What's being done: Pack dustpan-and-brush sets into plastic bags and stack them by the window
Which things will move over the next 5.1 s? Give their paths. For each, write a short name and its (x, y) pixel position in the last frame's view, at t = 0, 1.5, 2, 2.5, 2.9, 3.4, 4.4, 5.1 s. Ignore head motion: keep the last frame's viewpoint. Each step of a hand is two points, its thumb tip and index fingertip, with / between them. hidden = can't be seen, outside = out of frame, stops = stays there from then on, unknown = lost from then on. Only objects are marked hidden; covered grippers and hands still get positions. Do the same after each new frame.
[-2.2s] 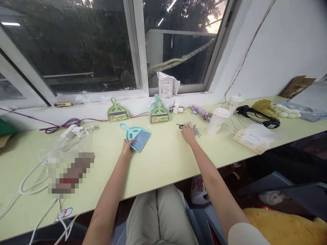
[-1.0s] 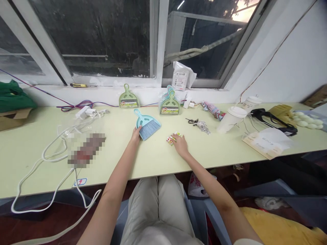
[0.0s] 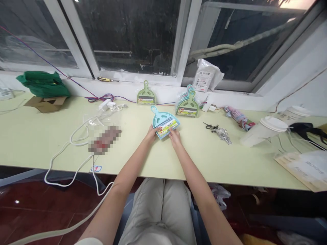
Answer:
blue dustpan-and-brush set: (164, 123) (162, 130) (160, 130) (164, 123) (171, 120) (172, 119) (176, 120) (169, 121)
yellow printed label card: (167, 127) (167, 132) (164, 132) (168, 127) (174, 125) (175, 124) (178, 125) (170, 125)
clear plastic bag: (100, 121) (142, 123) (143, 117) (154, 115) (167, 118) (169, 120) (176, 121) (170, 124)
left hand: (162, 127)/(159, 122) (147, 131)/(145, 132) (140, 123)/(142, 125) (150, 115)/(139, 110) (167, 124)/(166, 121) (170, 127)/(165, 120) (173, 130)/(167, 122) (166, 127)/(163, 120)
right hand: (168, 126)/(170, 123) (168, 132)/(170, 129) (164, 132)/(167, 130) (168, 128)/(171, 125) (173, 126)/(176, 125) (174, 126)/(177, 124) (178, 126)/(181, 124) (172, 125)/(173, 125)

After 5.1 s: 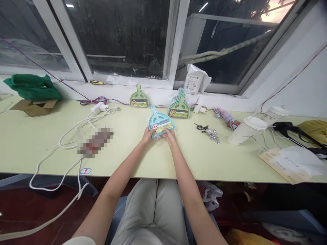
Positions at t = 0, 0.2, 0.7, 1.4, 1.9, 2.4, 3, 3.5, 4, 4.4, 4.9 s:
blue dustpan-and-brush set: (160, 123) (157, 123) (151, 128) (161, 121) (142, 111) (137, 98) stops
yellow printed label card: (161, 127) (158, 127) (152, 132) (161, 127) (142, 117) (137, 104) stops
clear plastic bag: (160, 126) (157, 127) (151, 128) (161, 122) (142, 111) (137, 98) stops
green dustpan: (179, 108) (179, 108) (179, 108) (179, 108) (179, 108) (179, 108) (179, 108) (178, 108) (167, 122) (152, 127) (152, 127)
green brush with grey bristles: (179, 110) (179, 110) (179, 110) (179, 110) (179, 110) (179, 110) (179, 110) (178, 110) (168, 123) (153, 128) (153, 127)
yellow printed label card: (179, 114) (179, 114) (179, 114) (179, 114) (179, 114) (179, 114) (179, 114) (178, 114) (170, 125) (154, 131) (155, 129)
clear plastic bag: (179, 107) (179, 107) (179, 107) (179, 107) (179, 107) (179, 107) (179, 107) (179, 106) (166, 123) (152, 128) (153, 127)
stack of bagged blue dustpan sets: (176, 101) (176, 101) (176, 101) (176, 101) (176, 101) (176, 101) (176, 101) (176, 101) (176, 101) (177, 111) (178, 105)
left hand: (157, 129)/(154, 123) (153, 128)/(151, 123) (147, 130)/(149, 128) (154, 137)/(145, 118) (134, 116)/(134, 118) (130, 104)/(126, 100) (127, 106)/(124, 104) (137, 118)/(136, 116) (151, 121)/(150, 119) (147, 126)/(144, 123) (149, 123)/(144, 121)
right hand: (163, 127)/(165, 127) (169, 129)/(168, 130) (163, 131)/(162, 131) (169, 130)/(172, 126) (151, 117)/(153, 115) (145, 105)/(148, 98) (151, 106)/(149, 101) (187, 112)/(190, 112) (179, 117)/(178, 119) (179, 124)/(181, 118) (176, 112)/(177, 105)

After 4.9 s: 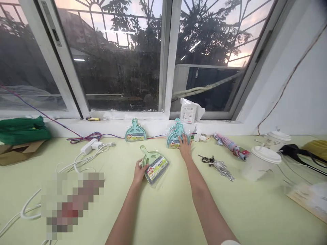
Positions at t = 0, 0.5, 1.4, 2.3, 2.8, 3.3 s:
green dustpan: (153, 165) (154, 164) (155, 162) (160, 167) (171, 163) (160, 165)
green brush with grey bristles: (154, 165) (155, 164) (156, 162) (161, 167) (172, 164) (161, 167)
yellow printed label card: (156, 168) (157, 168) (159, 167) (166, 172) (177, 168) (178, 172)
clear plastic bag: (154, 168) (154, 166) (155, 166) (159, 169) (89, 168) (89, 168)
right hand: (178, 144)/(178, 137) (180, 145)/(179, 138) (158, 175)/(158, 180) (171, 171)/(173, 168) (179, 168)/(181, 167) (180, 168)/(181, 170)

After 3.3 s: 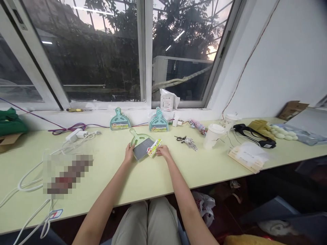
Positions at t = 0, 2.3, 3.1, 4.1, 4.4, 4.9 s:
green dustpan: (142, 145) hidden (133, 152) (129, 159) (141, 160) (144, 162)
green brush with grey bristles: (143, 146) hidden (136, 152) (144, 159) (146, 161) (147, 164)
yellow printed label card: (154, 148) (179, 144) stops
right hand: (156, 144)/(157, 146) (128, 158)/(127, 157) (134, 144)/(135, 145) unknown

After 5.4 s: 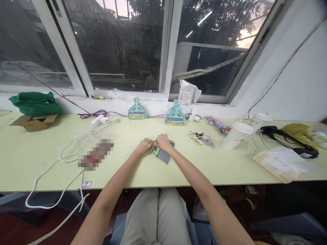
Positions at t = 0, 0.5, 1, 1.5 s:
green dustpan: (161, 150) (159, 137) (150, 131) (150, 132)
green brush with grey bristles: (163, 152) (160, 139) (151, 132) (151, 134)
yellow printed label card: (195, 138) (195, 138) (175, 142) (163, 130)
left hand: (151, 145)/(152, 147) (156, 137)/(154, 135) (147, 134)/(146, 132) (146, 133)/(146, 132)
right hand: (156, 146)/(158, 145) (180, 134)/(180, 130) (176, 145)/(176, 140) (166, 133)/(165, 129)

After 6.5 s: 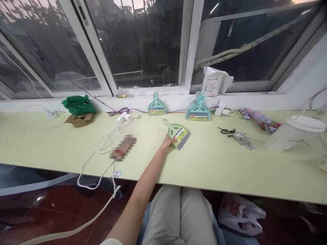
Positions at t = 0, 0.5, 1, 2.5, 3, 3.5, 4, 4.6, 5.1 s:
green dustpan: (177, 134) (182, 134) (177, 129) (183, 130) (185, 133) (186, 134) (184, 130) stops
green brush with grey bristles: (178, 135) (183, 135) (178, 129) (184, 131) (186, 133) (187, 134) (185, 130) stops
yellow printed label card: (180, 137) (185, 137) (181, 132) (188, 134) (190, 135) (190, 136) (188, 132) stops
clear plastic bag: (118, 133) (118, 133) (118, 133) (137, 134) (162, 127) (165, 124) (171, 124) (170, 124) (182, 123)
left hand: (181, 141)/(176, 133) (181, 140)/(176, 133) (180, 136)/(174, 129) (150, 134)/(151, 131) (166, 133)/(165, 130) (163, 134)/(167, 131) (171, 128)/(163, 123) (168, 127)/(166, 123) (179, 131)/(177, 128)

